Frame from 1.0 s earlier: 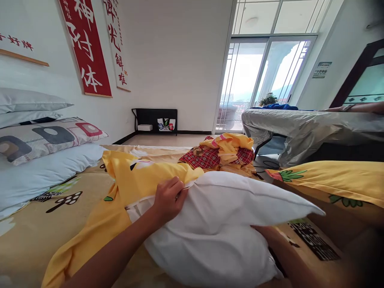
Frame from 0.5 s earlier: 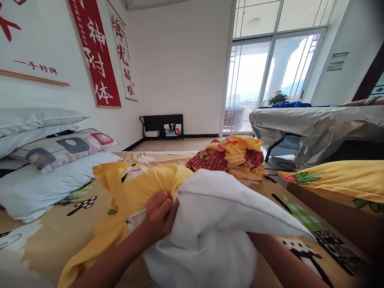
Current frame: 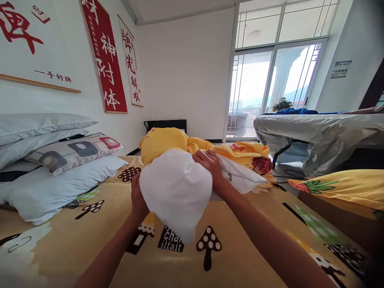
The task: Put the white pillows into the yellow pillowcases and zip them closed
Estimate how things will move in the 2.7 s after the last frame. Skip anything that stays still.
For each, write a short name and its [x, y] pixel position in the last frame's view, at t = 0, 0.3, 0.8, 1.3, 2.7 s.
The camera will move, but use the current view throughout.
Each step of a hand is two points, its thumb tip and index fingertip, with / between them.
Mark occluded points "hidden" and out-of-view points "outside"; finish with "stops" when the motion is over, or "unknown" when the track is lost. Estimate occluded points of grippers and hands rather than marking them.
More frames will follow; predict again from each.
white pillow: [179, 188] [174, 213] [192, 211] [185, 225] [180, 234]
yellow pillowcase: [168, 144] [174, 175] [179, 177] [178, 178] [183, 186]
right hand: [190, 164]/[190, 162] [181, 197]/[179, 195] [222, 215]/[209, 204] [222, 218]/[217, 218] [243, 224]/[232, 223]

